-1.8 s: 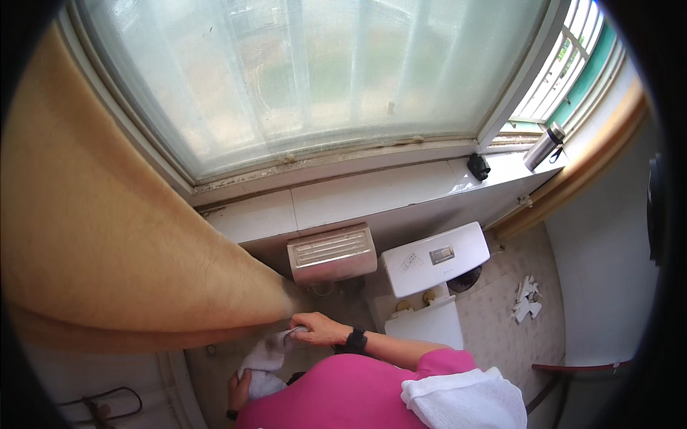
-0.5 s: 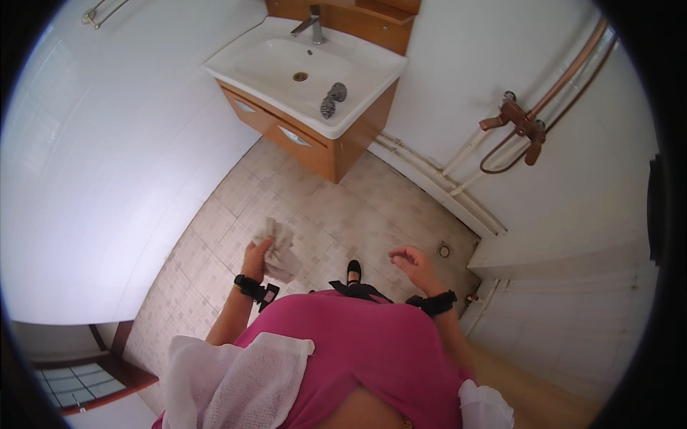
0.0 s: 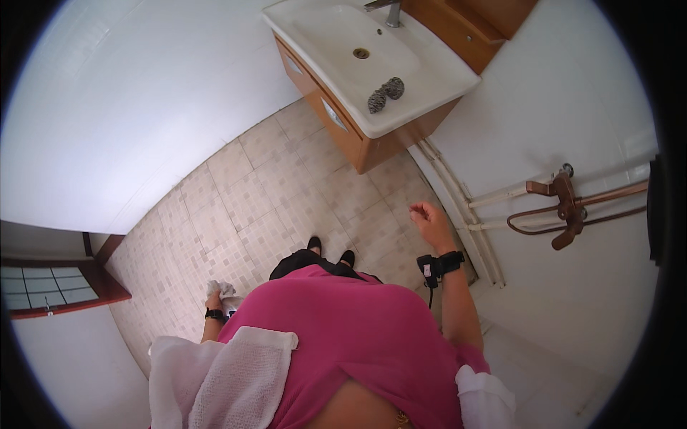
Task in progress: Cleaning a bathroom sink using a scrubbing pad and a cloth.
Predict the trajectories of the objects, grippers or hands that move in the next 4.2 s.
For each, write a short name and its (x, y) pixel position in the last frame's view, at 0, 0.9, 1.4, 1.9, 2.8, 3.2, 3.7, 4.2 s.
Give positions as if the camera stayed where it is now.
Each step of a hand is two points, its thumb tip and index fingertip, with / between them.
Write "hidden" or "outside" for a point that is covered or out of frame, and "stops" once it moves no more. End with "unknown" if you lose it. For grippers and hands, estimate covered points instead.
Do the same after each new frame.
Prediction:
white cleaning cloth: (222, 292) (236, 243) (245, 234) (249, 242) (251, 217) (255, 215) (255, 217) (271, 154)
steel wool scrubbing pads: (385, 94) (391, 99) (409, 87) (370, 104) (401, 29) (390, 34) (422, 80) (373, 43)
left hand: (216, 287)/(217, 288) (228, 243)/(232, 242) (234, 223)/(242, 231) (248, 241)/(254, 243) (242, 219)/(254, 217) (245, 208)/(254, 208) (243, 212)/(254, 212) (265, 141)/(267, 134)
right hand: (413, 214)/(411, 210) (391, 112)/(396, 87) (408, 96)/(417, 89) (372, 118)/(375, 111) (408, 18)/(402, 23) (393, 26)/(392, 30) (423, 84)/(430, 81) (374, 35)/(378, 39)

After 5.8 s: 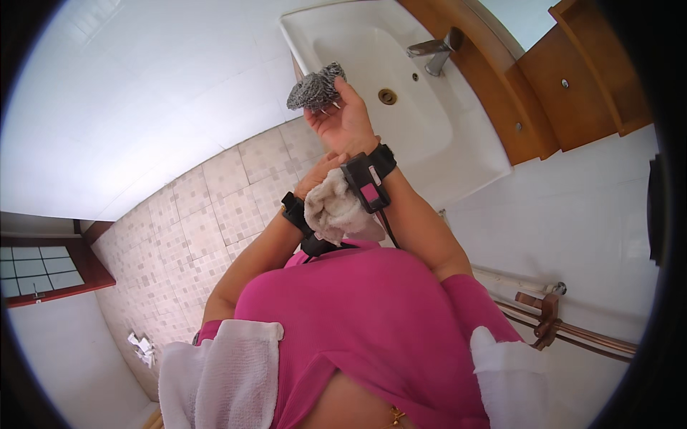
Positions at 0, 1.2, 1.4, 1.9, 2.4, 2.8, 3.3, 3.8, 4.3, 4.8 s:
white cleaning cloth: (338, 208) (334, 220) (308, 219) (347, 214) (291, 217) (256, 258) (247, 274) (246, 293) (258, 295) (253, 300)
steel wool scrubbing pads: (317, 88) (307, 95) (323, 97) (325, 123) (377, 143) (433, 173) (412, 177) (445, 153) (368, 167) (368, 134)
left hand: (340, 153)/(353, 150) (342, 191)/(350, 181) (326, 181)/(329, 181) (367, 177)/(356, 158) (294, 180)/(295, 170) (242, 228)/(245, 230) (233, 253)/(236, 257) (246, 290)/(249, 294) (253, 291)/(255, 294) (243, 293)/(244, 294)
right hand: (338, 78)/(325, 81) (305, 91)/(319, 86) (326, 106)/(336, 92) (330, 131)/(336, 116) (374, 136)/(384, 133) (439, 170)/(443, 162) (422, 182)/(421, 179) (448, 168)/(449, 145) (375, 183)/(370, 172) (371, 154)/(369, 136)

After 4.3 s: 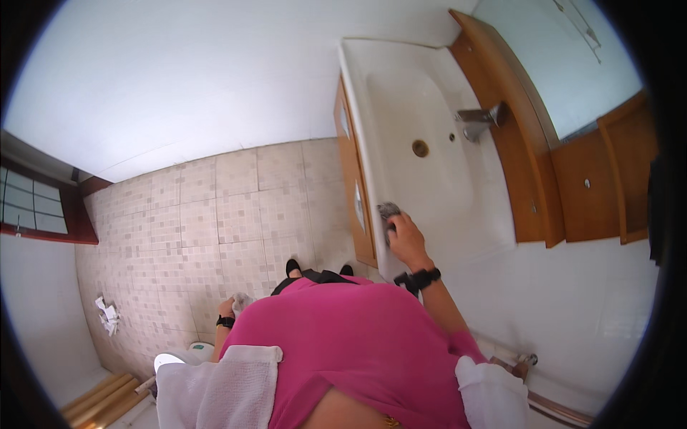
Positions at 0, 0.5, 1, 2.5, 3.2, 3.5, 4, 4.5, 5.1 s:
white cleaning cloth: (242, 302) (235, 305) (226, 307) (241, 268) (224, 271) (227, 289) (253, 293) (244, 285) (250, 285)
steel wool scrubbing pads: (389, 216) (397, 183) (398, 213) hidden hidden hidden hidden hidden hidden
left hand: (238, 297)/(238, 300) (227, 297)/(227, 297) (217, 296)/(216, 296) (225, 264)/(231, 272) (221, 265)/(226, 264) (215, 295)/(216, 289) (244, 303)/(245, 298) (232, 290)/(240, 289) (240, 289)/(243, 287)
right hand: (391, 233)/(390, 221) (393, 203)/(397, 185) (390, 225)/(399, 212) (368, 106)/(381, 99) (384, 101)/(390, 96) (386, 92)/(389, 90) (362, 77)/(365, 77) (375, 85)/(377, 84) (376, 74)/(378, 71)

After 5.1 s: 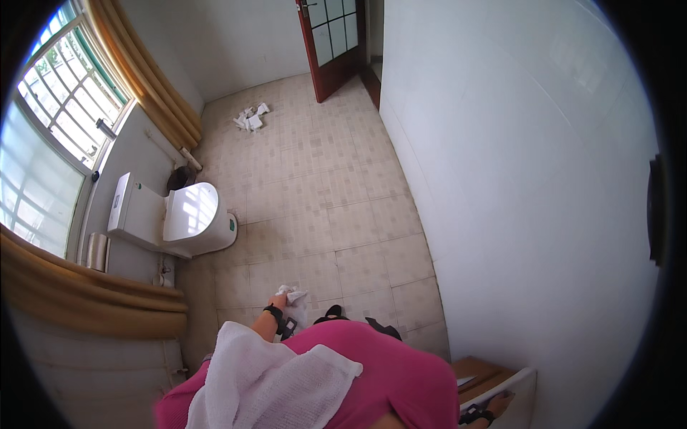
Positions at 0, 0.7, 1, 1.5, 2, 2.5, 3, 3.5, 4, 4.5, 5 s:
white cleaning cloth: (294, 300) (309, 281) (304, 288) (293, 291) (308, 281) (289, 280) hidden hidden hidden hidden hidden
steel wool scrubbing pads: hidden (488, 410) (496, 404) (507, 394) (476, 411) (489, 404) (462, 416) (480, 410) (452, 420) (467, 416) (435, 428)
left hand: (288, 291)/(291, 293) (309, 264)/(310, 268) (299, 276)/(299, 277) (289, 282)/(292, 283) (308, 268)/(312, 272) (286, 272)/(285, 277) unknown
right hand: (506, 393)/(511, 393) (484, 407)/(486, 405) (490, 393)/(496, 396) (504, 389)/(508, 393) (473, 404)/(476, 410) (486, 395)/(490, 402) (457, 415)/(458, 415) (477, 409)/(483, 407) (452, 418)/(461, 420) (469, 413)/(473, 414) (437, 426)/(442, 428)

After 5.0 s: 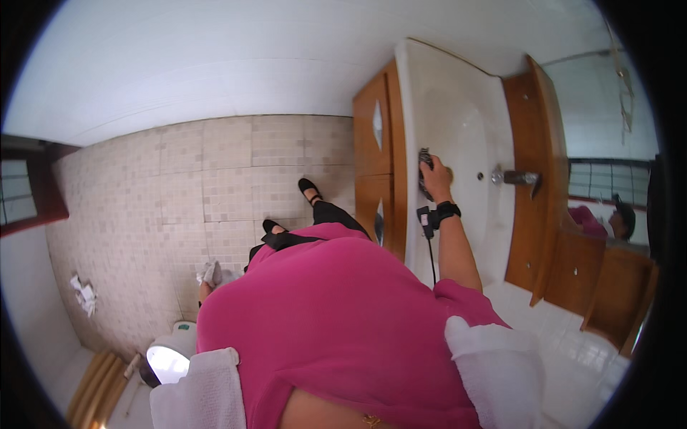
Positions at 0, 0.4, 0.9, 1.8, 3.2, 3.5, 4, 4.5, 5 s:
white cleaning cloth: hidden hidden hidden hidden hidden (240, 175) (345, 110) (387, 95) (382, 106)
steel wool scrubbing pads: (425, 164) (425, 162) (418, 174) (414, 217) (422, 233) (421, 225) (443, 213) (511, 198) (508, 183)
right hand: (423, 162)/(429, 155) (424, 163)/(430, 155) (423, 180)/(423, 168) (416, 227)/(418, 217) (420, 245)/(426, 234) (418, 234)/(423, 224) (452, 221)/(457, 213) (510, 204)/(516, 198) (500, 195)/(507, 178)

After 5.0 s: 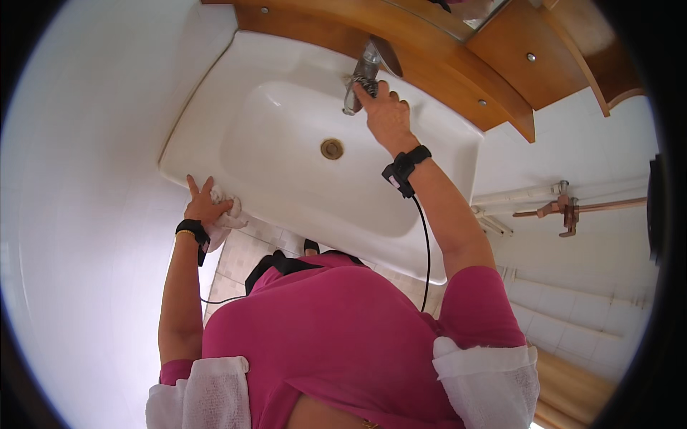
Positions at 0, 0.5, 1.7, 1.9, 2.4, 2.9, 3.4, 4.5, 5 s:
steel wool scrubbing pads: (366, 88) (366, 95) (363, 88) (374, 73) (363, 85) (365, 77) (376, 62) (385, 77) (384, 105)
right hand: (376, 107)/(359, 87) (378, 115)/(355, 96) (377, 112)/(357, 88) (378, 97)/(363, 73) (378, 110)/(354, 86) (372, 99)/(355, 79) (372, 80)/(363, 58) (376, 91)/(381, 70) (384, 105)/(392, 90)

